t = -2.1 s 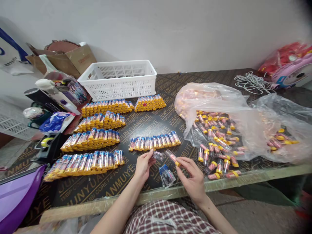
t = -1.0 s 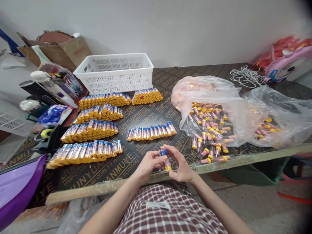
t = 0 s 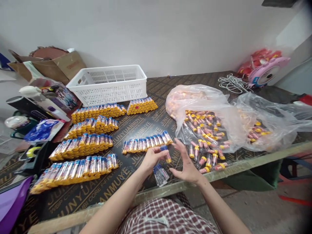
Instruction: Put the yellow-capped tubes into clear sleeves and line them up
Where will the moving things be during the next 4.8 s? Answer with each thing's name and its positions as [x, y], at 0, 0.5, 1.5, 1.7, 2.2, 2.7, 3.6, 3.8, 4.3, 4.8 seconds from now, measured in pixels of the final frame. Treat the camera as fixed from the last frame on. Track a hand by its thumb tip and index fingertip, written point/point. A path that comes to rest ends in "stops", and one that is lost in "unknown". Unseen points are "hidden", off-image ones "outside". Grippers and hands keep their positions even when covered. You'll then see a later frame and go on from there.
yellow-capped pink tube: [167, 155] [163, 138] hidden hidden hidden hidden hidden hidden hidden hidden
clear sleeve with blue top: [165, 153] [162, 135] hidden hidden hidden hidden hidden hidden hidden hidden
yellow-capped pink tube: [192, 151] [191, 153] [174, 157] [167, 157] [160, 159] [160, 164] [163, 167] [162, 159] [158, 139] hidden
clear sleeve with blue top: hidden hidden [156, 161] [151, 154] [150, 154] [157, 159] [161, 163] [161, 156] [157, 136] hidden
yellow-capped pink tube: [196, 153] [196, 153] [196, 153] [196, 153] [196, 153] [196, 153] [196, 153] [196, 153] [193, 152] [181, 152]
left hand: [169, 150]/[169, 153] [165, 134]/[161, 132] [153, 159]/[148, 160] [151, 155]/[148, 153] [145, 149]/[145, 152] [158, 157]/[159, 156] [164, 161]/[165, 162] [164, 152]/[164, 153] [162, 134]/[158, 134] [155, 168]/[155, 171]
right hand: [173, 165]/[176, 142] [190, 148]/[192, 146] [175, 158]/[173, 156] [170, 163]/[167, 156] [167, 169]/[162, 160] [166, 167]/[164, 150] [167, 175]/[163, 152] [166, 170]/[167, 146] [189, 151]/[190, 146] [181, 154]/[181, 143]

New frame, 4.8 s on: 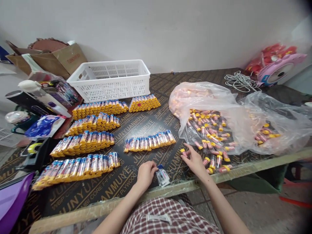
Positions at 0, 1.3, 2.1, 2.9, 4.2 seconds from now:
yellow-capped pink tube: [185, 153] [165, 156] [165, 169] [166, 168] hidden
clear sleeve with blue top: [162, 174] [153, 151] [163, 164] [164, 163] hidden
yellow-capped pink tube: [206, 162] [206, 162] [206, 162] [206, 162] [185, 155]
left hand: [157, 168]/[157, 171] [149, 147]/[148, 150] [167, 163]/[168, 162] [168, 163]/[168, 163] [157, 168]/[157, 170]
right hand: [184, 155]/[185, 143] [172, 166]/[168, 159] [170, 174]/[164, 152] [168, 174]/[167, 151] [182, 156]/[180, 146]

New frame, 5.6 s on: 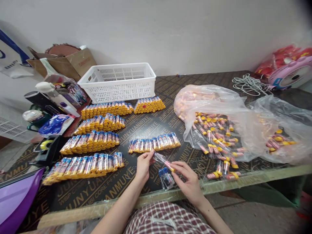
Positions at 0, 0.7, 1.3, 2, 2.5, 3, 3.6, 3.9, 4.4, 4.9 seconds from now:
yellow-capped pink tube: [168, 164] [170, 172] [171, 172] [152, 142] hidden hidden hidden hidden hidden hidden
clear sleeve with blue top: [160, 158] [169, 167] [170, 167] [151, 140] hidden hidden hidden hidden hidden hidden
yellow-capped pink tube: [204, 150] [204, 150] [204, 150] [204, 150] [200, 150] [197, 150] [172, 159] [170, 160] [166, 162] [164, 165]
clear sleeve with blue top: hidden hidden hidden hidden [167, 177] [166, 177] [158, 156] [157, 155] [158, 154] [158, 158]
left hand: [155, 151]/[155, 155] [172, 166]/[170, 167] [172, 168]/[171, 169] [162, 142]/[155, 137] [165, 170]/[160, 170] [160, 171]/[160, 173] [157, 155]/[154, 153] [152, 150]/[152, 154] stops
right hand: [175, 173]/[170, 164] [174, 179]/[172, 154] [174, 180]/[173, 154] [178, 171]/[185, 148] [201, 150]/[201, 144] [198, 153]/[194, 146] [178, 167]/[175, 160] [177, 168]/[174, 162] [174, 171]/[169, 165] [174, 172]/[167, 169]

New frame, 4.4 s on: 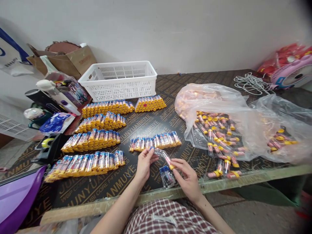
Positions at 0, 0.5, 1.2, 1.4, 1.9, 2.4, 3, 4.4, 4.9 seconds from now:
yellow-capped pink tube: [168, 161] [165, 163] [171, 171] [172, 172] [172, 172] [171, 171] [150, 143] hidden hidden
clear sleeve with blue top: [159, 153] [159, 157] [169, 166] [170, 167] [170, 167] [170, 167] [149, 140] hidden hidden
left hand: [155, 149]/[154, 151] [154, 149]/[154, 151] [173, 166]/[174, 168] [171, 164]/[173, 164] [171, 165]/[173, 165] [171, 164]/[172, 166] [157, 141]/[154, 141] [157, 153]/[155, 153] [155, 151]/[155, 155]
right hand: [175, 170]/[170, 164] [175, 171]/[168, 168] [175, 178]/[169, 153] [176, 180]/[169, 155] [176, 180]/[171, 155] [175, 179]/[172, 153] [197, 163]/[197, 149] [180, 168]/[177, 162] [177, 170]/[173, 162]

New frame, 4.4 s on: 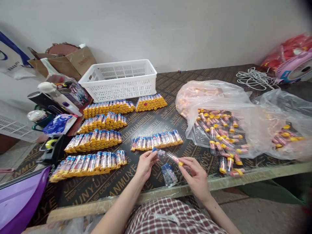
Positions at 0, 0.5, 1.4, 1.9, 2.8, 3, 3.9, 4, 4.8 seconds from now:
yellow-capped pink tube: [175, 159] [172, 160] [173, 174] [174, 173] hidden hidden hidden hidden hidden
clear sleeve with blue top: [159, 153] [162, 155] [171, 169] [172, 169] hidden hidden hidden hidden hidden
yellow-capped pink tube: hidden hidden hidden hidden hidden [211, 144] [184, 157] [185, 159] [165, 162]
clear sleeve with blue top: hidden hidden hidden hidden hidden [170, 174] [164, 161] [161, 157] [160, 156]
left hand: [158, 152]/[157, 152] [157, 150]/[157, 154] [176, 171]/[176, 167] [177, 173]/[176, 167] [165, 160]/[159, 162] [164, 168]/[163, 170] [164, 161]/[160, 157] [160, 155]/[158, 155] [156, 151]/[156, 152]
right hand: [182, 167]/[178, 161] [179, 169]/[174, 161] [178, 182]/[173, 157] [177, 182]/[174, 156] [211, 147]/[219, 141] [210, 146]/[214, 141] [183, 159]/[183, 157] [181, 160]/[182, 156] [174, 171]/[169, 167]

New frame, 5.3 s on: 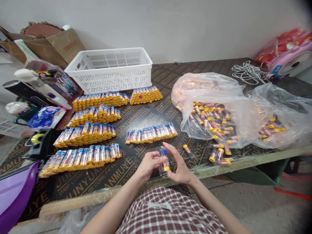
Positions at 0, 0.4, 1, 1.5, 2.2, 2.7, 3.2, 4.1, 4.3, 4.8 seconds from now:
yellow-capped pink tube: [165, 163] [166, 163] [164, 162] [137, 135] hidden hidden hidden hidden hidden hidden
clear sleeve with blue top: [164, 159] [164, 159] [163, 159] [137, 132] hidden hidden hidden hidden hidden hidden
yellow-capped pink tube: [187, 150] [187, 150] [187, 150] [186, 148] [186, 146] [177, 149] [168, 152] [164, 161] [167, 165] [168, 166]
clear sleeve with blue top: hidden hidden hidden hidden [163, 166] [160, 156] [154, 148] [162, 156] [165, 161] [166, 161]
left hand: [167, 158]/[167, 157] [168, 160]/[168, 159] [167, 159]/[166, 159] [144, 131]/[138, 128] [159, 159]/[160, 160] [158, 154]/[154, 155] [151, 143]/[150, 146] [166, 157]/[166, 156] [169, 162]/[169, 161] [170, 163]/[171, 161]
right hand: [170, 169]/[165, 147] [169, 170]/[167, 148] [168, 169]/[167, 146] [178, 154]/[182, 138] [184, 147]/[184, 138] [181, 152]/[178, 149] [176, 161]/[172, 155] [170, 165]/[170, 146] [170, 172]/[167, 149] [170, 172]/[169, 149]

